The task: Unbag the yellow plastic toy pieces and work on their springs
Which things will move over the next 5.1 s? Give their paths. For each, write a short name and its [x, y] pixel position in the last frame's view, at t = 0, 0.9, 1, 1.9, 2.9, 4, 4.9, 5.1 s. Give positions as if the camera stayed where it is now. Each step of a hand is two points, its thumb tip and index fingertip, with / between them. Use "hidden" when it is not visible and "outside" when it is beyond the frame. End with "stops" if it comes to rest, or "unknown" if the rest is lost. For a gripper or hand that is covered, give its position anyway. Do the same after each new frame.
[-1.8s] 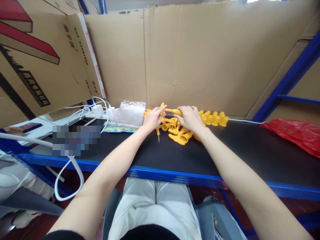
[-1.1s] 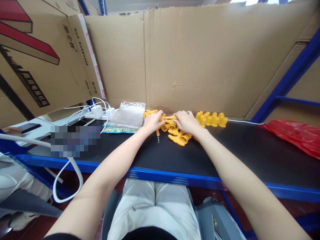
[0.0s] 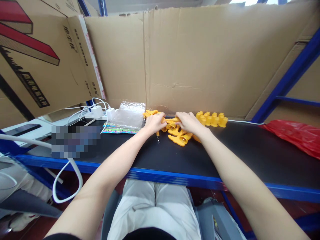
yellow plastic corkscrew sleeve: [179, 119] [179, 119] [179, 119] [213, 113] [220, 120] [223, 122] stops
yellow T-handle with metal spiral: [162, 119] [161, 119] [161, 119] [153, 112] [153, 116] hidden hidden hidden
yellow plastic corkscrew sleeve: hidden hidden hidden [171, 126] [171, 126] hidden [171, 121] [173, 114]
left hand: [164, 122]/[165, 117] [164, 121]/[164, 117] [163, 122]/[163, 117] [156, 115]/[157, 111] [157, 119]/[156, 113] [162, 122]/[161, 117] [162, 125]/[164, 120] [164, 122]/[166, 111]
right hand: [177, 122]/[177, 120] [176, 121]/[175, 119] [176, 121]/[175, 120] [208, 113]/[213, 113] [208, 117]/[210, 117] [167, 129]/[164, 126] [169, 124]/[168, 121] [171, 119]/[170, 112]

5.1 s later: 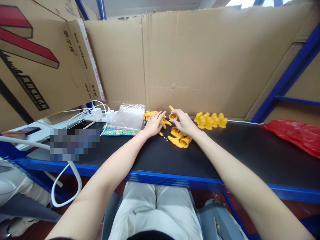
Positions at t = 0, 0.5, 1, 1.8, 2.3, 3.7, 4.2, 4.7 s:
yellow plastic corkscrew sleeve: [173, 115] [167, 116] [166, 119] [173, 120] [175, 120] [177, 121] stops
yellow T-handle with metal spiral: [171, 109] [159, 109] [154, 112] [159, 116] [160, 119] [161, 120] [154, 113] [155, 117]
left hand: [164, 123]/[166, 112] [161, 117]/[163, 108] [158, 115]/[158, 113] [161, 119]/[162, 114] [162, 121]/[161, 117] [163, 122]/[162, 118] [155, 117]/[158, 115] [158, 125]/[162, 116]
right hand: [171, 120]/[169, 113] [169, 122]/[163, 119] [167, 125]/[164, 120] [172, 123]/[169, 119] [173, 122]/[171, 119] [175, 123]/[174, 120] stops

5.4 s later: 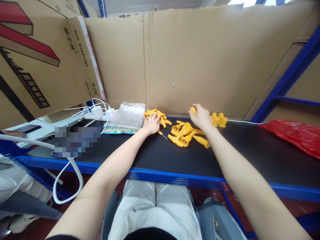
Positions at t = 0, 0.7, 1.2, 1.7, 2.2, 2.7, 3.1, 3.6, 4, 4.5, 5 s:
yellow plastic corkscrew sleeve: [194, 111] [217, 123] stops
yellow plastic corkscrew sleeve: [177, 128] [177, 128] [177, 128] [177, 128] [176, 127] [176, 126] [176, 124] [180, 110] [175, 114] [173, 117] [175, 118]
yellow T-handle with metal spiral: hidden hidden hidden hidden hidden hidden hidden [169, 111] [158, 112] [157, 112] [159, 116]
right hand: [190, 111]/[191, 107] [214, 123]/[220, 121] [215, 123]/[222, 118] [192, 114]/[189, 115] [170, 129]/[173, 127] [171, 128]/[173, 129] [176, 121]/[175, 124] [185, 105]/[183, 108] [180, 105]/[180, 114] [173, 115]/[176, 121] [173, 120]/[173, 117]

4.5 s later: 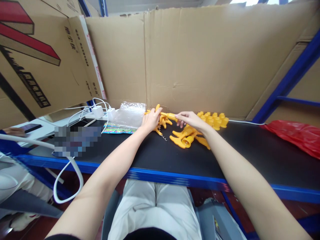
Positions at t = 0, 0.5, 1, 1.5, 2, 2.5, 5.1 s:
yellow plastic corkscrew sleeve: [174, 117] [176, 118] [178, 119] [179, 120] [182, 119] [181, 118] hidden
left hand: [160, 115]/[161, 109] [161, 118]/[163, 113] [164, 120]/[165, 114] [164, 120]/[165, 115] [160, 119]/[161, 114] [157, 119]/[160, 113] [165, 126]/[166, 129]
right hand: [173, 115]/[176, 121] [174, 120]/[174, 117] [174, 121]/[175, 118] [174, 122]/[176, 119] [179, 122]/[180, 118] [177, 121]/[178, 118] unknown

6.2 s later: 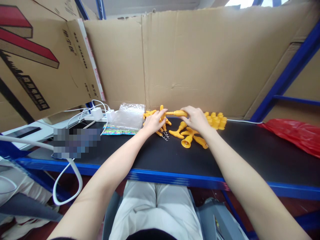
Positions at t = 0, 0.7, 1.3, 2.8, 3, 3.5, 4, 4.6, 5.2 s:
yellow plastic corkscrew sleeve: [181, 113] [178, 118] [179, 120] [179, 117] [179, 118] [178, 116] [178, 119] [180, 114] [190, 111]
yellow T-handle with metal spiral: [163, 115] [162, 119] [163, 120] [163, 119] [163, 119] [163, 121] [163, 120] [163, 120] [155, 115]
left hand: [165, 118]/[166, 109] [164, 121]/[164, 117] [164, 122]/[165, 118] [165, 121]/[165, 116] [165, 122]/[164, 117] [166, 123]/[164, 120] [163, 123]/[164, 119] [165, 122]/[164, 118] [157, 119]/[160, 116]
right hand: [180, 116]/[179, 113] [176, 119]/[175, 118] [176, 123]/[175, 121] [179, 116]/[176, 118] [179, 117]/[176, 119] [179, 116]/[175, 118] [175, 121]/[175, 120] [182, 115]/[178, 116] [187, 112]/[188, 110]

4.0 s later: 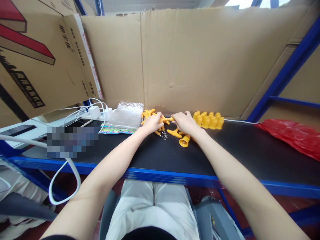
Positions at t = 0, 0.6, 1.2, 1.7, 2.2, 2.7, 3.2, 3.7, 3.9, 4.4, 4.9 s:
yellow plastic corkscrew sleeve: [177, 119] [178, 114] [188, 110] [210, 107] [225, 125] stops
yellow T-handle with metal spiral: [161, 119] [161, 119] [153, 114] [155, 117] hidden hidden hidden hidden hidden hidden hidden
yellow T-handled corkscrew with sleeve: [177, 131] [177, 131] [177, 131] [177, 131] [177, 131] [177, 131] [177, 131] [177, 129] [177, 129] [178, 129] [176, 115]
left hand: [161, 123]/[162, 118] [163, 121]/[162, 117] [156, 119]/[159, 116] [160, 119]/[160, 118] [160, 121]/[159, 121] [158, 119]/[157, 118] [164, 125]/[164, 127] [162, 127]/[163, 130] [161, 128]/[163, 130] [159, 134]/[160, 135] [161, 126]/[162, 129]
right hand: [173, 120]/[173, 119] [180, 114]/[176, 115] [186, 111]/[186, 110] [204, 107]/[210, 107] [222, 125]/[225, 122] [224, 127]/[228, 123] [226, 120]/[232, 119] [183, 125]/[176, 126] [183, 128]/[176, 127] [181, 128]/[178, 130] [180, 117]/[176, 116]

